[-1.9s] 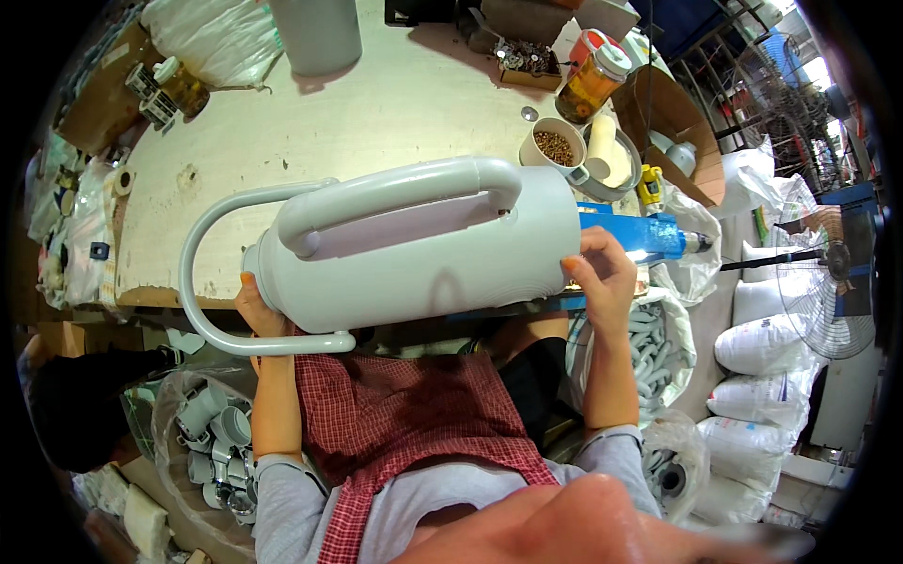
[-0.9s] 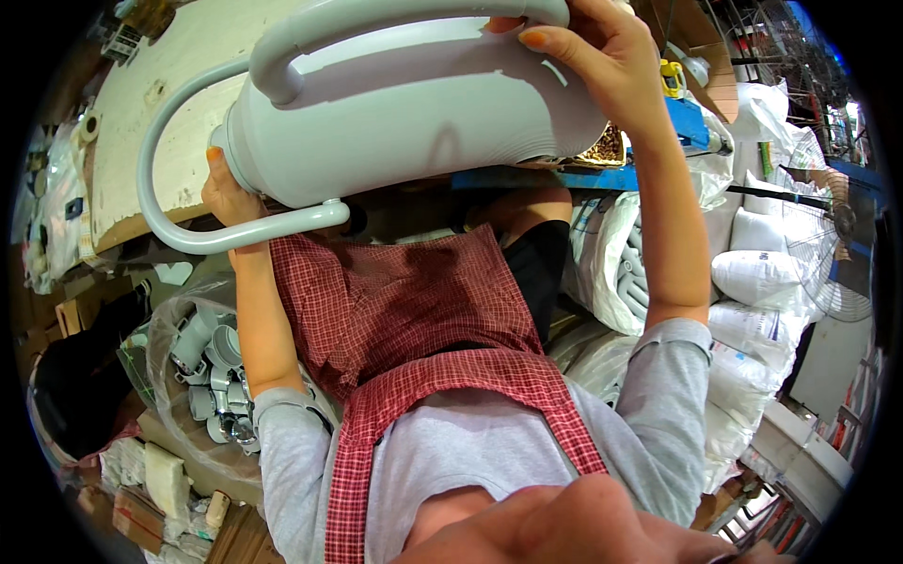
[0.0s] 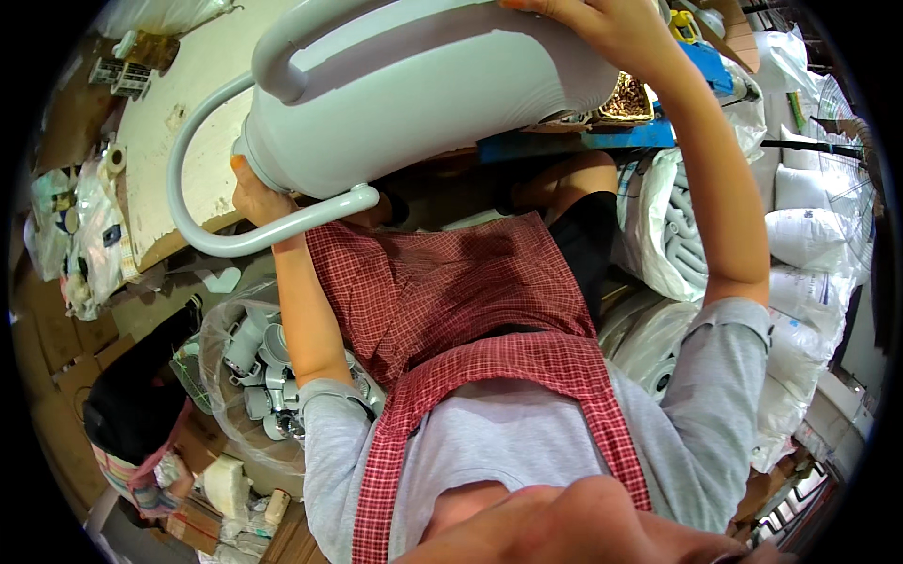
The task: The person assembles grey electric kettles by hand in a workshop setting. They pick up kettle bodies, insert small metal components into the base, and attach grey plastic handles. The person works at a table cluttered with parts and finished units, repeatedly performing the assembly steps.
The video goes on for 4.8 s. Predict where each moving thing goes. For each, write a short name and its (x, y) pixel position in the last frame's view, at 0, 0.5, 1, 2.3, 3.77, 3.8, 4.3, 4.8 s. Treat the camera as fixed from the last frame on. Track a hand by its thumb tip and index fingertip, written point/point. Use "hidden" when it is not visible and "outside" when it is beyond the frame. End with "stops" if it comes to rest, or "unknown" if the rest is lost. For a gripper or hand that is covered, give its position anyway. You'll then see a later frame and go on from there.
grey kettle body: (420, 87) (338, 107) (254, 127) (409, 216) (106, 206) (107, 206) (110, 199) (110, 199)
grey kettle body: outside outside outside outside outside outside outside (410, 308)
round grey kettle base cap: hidden hidden hidden (581, 179) (206, 188) (204, 189) (177, 189) (177, 189)
left hand: (231, 162)/(261, 145) (219, 163)/(227, 159) (194, 201)/(221, 174) (248, 292)/(272, 266) (36, 224)/(40, 236) (38, 218)/(42, 230) (295, 239)/(284, 223) (217, 286)/(271, 212)
right hand: outside (455, 5)/outside (715, 286)/(727, 279) (574, 327)/(620, 251) unknown

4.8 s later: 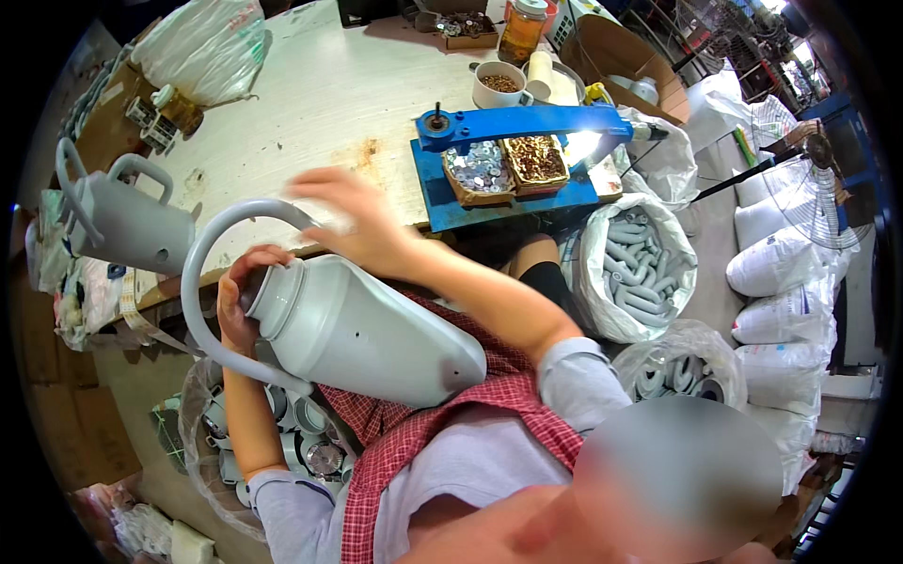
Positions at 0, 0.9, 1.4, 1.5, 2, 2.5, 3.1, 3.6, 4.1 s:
grey kettle body: (370, 336) (364, 295) (365, 299) (371, 304) (349, 320) (316, 262) (411, 157) (493, 139) (492, 151)
left hand: (227, 283)/(271, 250) (280, 245)/(301, 224) (271, 256)/(279, 256) (273, 271)/(276, 275) (223, 298)/(226, 325) (187, 318)/(208, 298) (254, 205)/(279, 194) (359, 173)/(374, 176) (360, 175)/(369, 184)
right hand: (321, 222)/(313, 193) (452, 113)/(450, 111) (440, 117)/(439, 108) (459, 131)/(456, 117) (499, 178)/(495, 175) (458, 103)/(448, 92) (547, 161)/(546, 152) (616, 159)/(611, 150) (606, 162)/(604, 156)

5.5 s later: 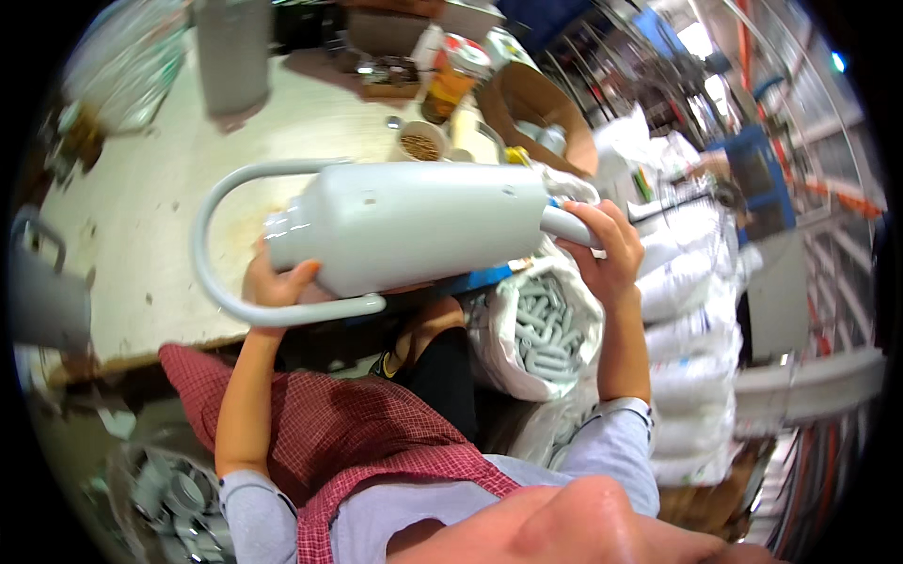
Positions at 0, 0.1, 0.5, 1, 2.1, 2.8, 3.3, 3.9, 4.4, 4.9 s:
grey kettle body: (416, 226) (422, 223) (393, 227) (392, 225) (395, 223) (387, 213) (207, 300) (199, 295) (222, 309) (246, 308)
grey plastic side handle: (567, 226) (527, 207) (407, 180) (408, 181) (402, 170) (381, 103) (111, 225) (86, 231) (121, 236) (162, 237)
left hand: (313, 262)/(302, 241) (330, 261)/(319, 239) (352, 262)/(324, 242) (354, 259)/(323, 240) (344, 262)/(325, 236) (241, 252)/(246, 248) (107, 421)/(108, 380) (110, 427)/(114, 391) (105, 426)/(118, 390) (115, 416)/(128, 383)
right hand: (557, 237)/(574, 206) (516, 220)/(522, 179) (408, 200)/(389, 166) (411, 199)/(395, 168) (394, 208)/(398, 170) (451, 258)/(454, 249) (441, 223)/(440, 214) (381, 218)/(384, 204) (407, 263)/(404, 255) (408, 212)/(406, 204)

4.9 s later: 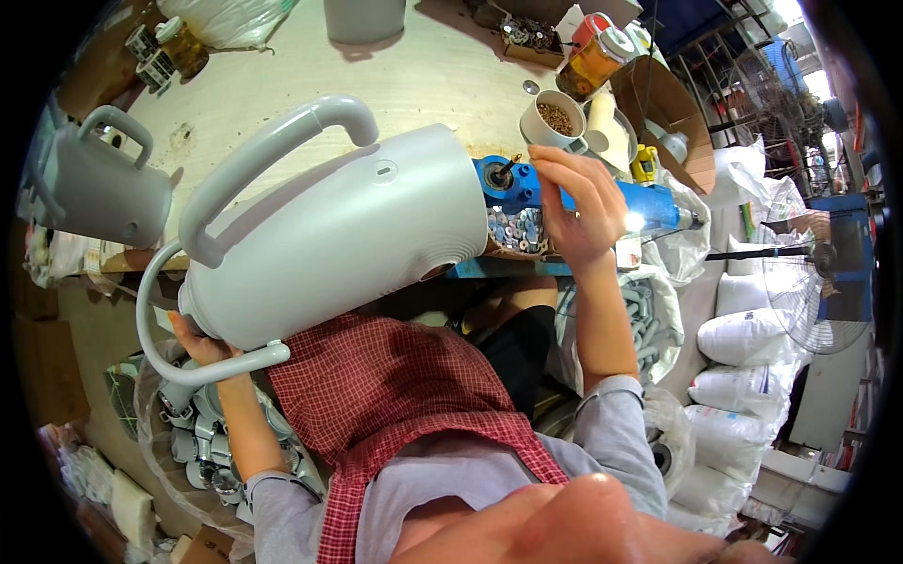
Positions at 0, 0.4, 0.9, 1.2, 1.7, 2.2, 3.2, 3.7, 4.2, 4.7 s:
grey kettle body: (339, 237) (351, 237) (418, 210) (420, 203) (411, 206) (407, 211) (376, 169) (284, 265) (437, 358) (354, 373)
round grey kettle base cap: hidden hidden hidden hidden hidden hidden (643, 533) (605, 525) (647, 439) (556, 378)
grey plastic side handle: (261, 152) (278, 150) (393, 151) (380, 127) (397, 113) (404, 116) (354, 49) (190, 206) (381, 291) (328, 395)
left hand: (169, 317)/(192, 287) (172, 307)/(197, 274) (215, 252)/(240, 220) (225, 227)/(257, 208) (221, 232)/(254, 228) (221, 216)/(254, 213) (313, 241)/(332, 230) (322, 282)/(340, 269) (249, 334)/(275, 309) (165, 415)/(189, 385)
right hand: (542, 177)/(545, 168) (529, 179)/(518, 159) (568, 218)/(592, 177) (565, 208)/(589, 168) (515, 126)/(519, 74) (516, 157)/(510, 112) (576, 237)/(603, 209) (599, 505)/(611, 519) (568, 429)/(614, 367) (549, 387)/(528, 326)

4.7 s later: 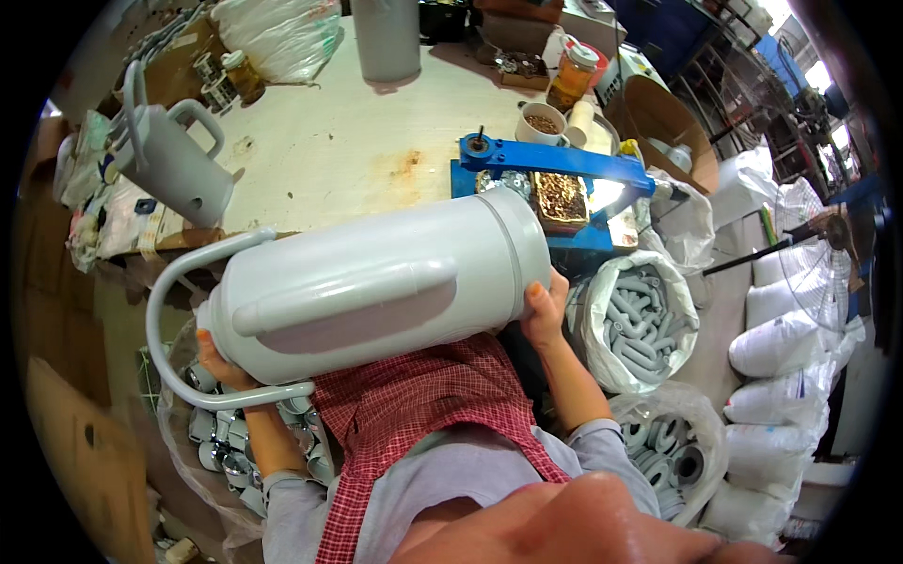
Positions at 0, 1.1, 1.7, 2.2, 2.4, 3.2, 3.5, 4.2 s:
grey kettle body: (370, 289) (267, 236) (239, 111) (244, 105) stops
grey kettle body: (387, 38) (387, 38) (393, 30) (341, 162) (408, 318) (410, 309) (408, 303) (403, 312)
round grey kettle base cap: (519, 251) (386, 163) (287, 175) (283, 159) (281, 151) stops
grey plastic side handle: (346, 299) (231, 199) (287, 64) stops
left hand: (200, 324)/(228, 307) (140, 315)/(162, 307) (207, 40)/(200, 50) (200, 76)/(226, 60) (302, 198)/(353, 197) (331, 202)/(361, 207) (325, 203)/(354, 205) (322, 203)/(348, 207)
right hand: (531, 296)/(517, 261) (358, 155)/(355, 164) outside outside (378, 160)/(381, 135) (538, 166)/(534, 160) (497, 130)/(493, 127) (476, 131)/(484, 133)

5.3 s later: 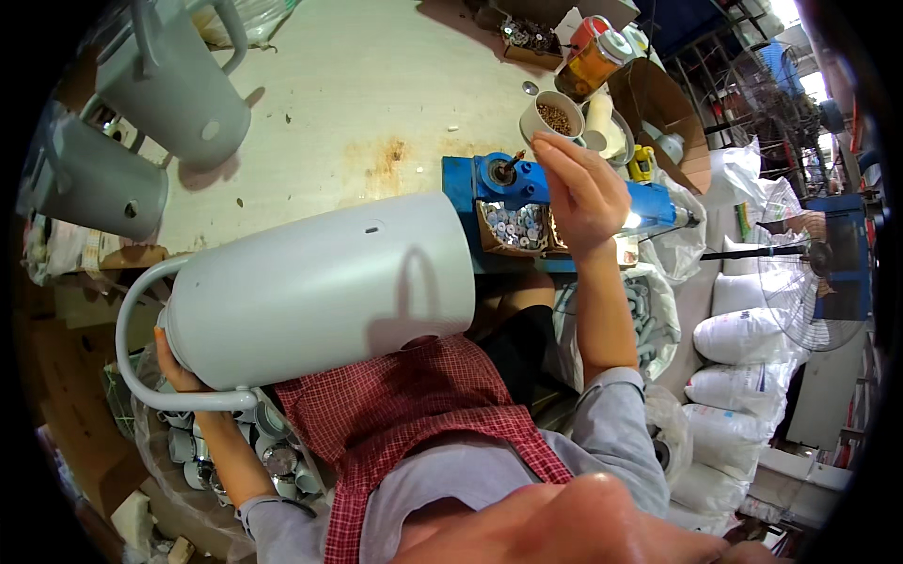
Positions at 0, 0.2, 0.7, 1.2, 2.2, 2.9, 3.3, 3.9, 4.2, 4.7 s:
grey kettle body: (322, 293) (316, 281) (502, 188) (540, 190) (500, 186) (498, 183) (547, 186) (515, 185) stops
grey plastic side handle: hidden hidden hidden hidden hidden (682, 320) (682, 209) (557, 145) stops
left hand: (158, 330)/(181, 307) (160, 327)/(180, 303) (321, 208)/(341, 209) (411, 219)/(407, 207) (355, 196)/(366, 180) (345, 189)/(355, 181) (442, 203)/(440, 194) (460, 206)/(443, 187) (461, 208)/(446, 190) (460, 214)/(444, 191)
right hand: (545, 161)/(546, 151) (533, 160)/(533, 146) (625, 242)/(629, 227) (643, 246)/(644, 229) (621, 268)/(631, 256) (683, 325)/(700, 307) (683, 224)/(682, 187) (557, 162)/(549, 123) (555, 163)/(546, 127) (550, 168)/(541, 131)

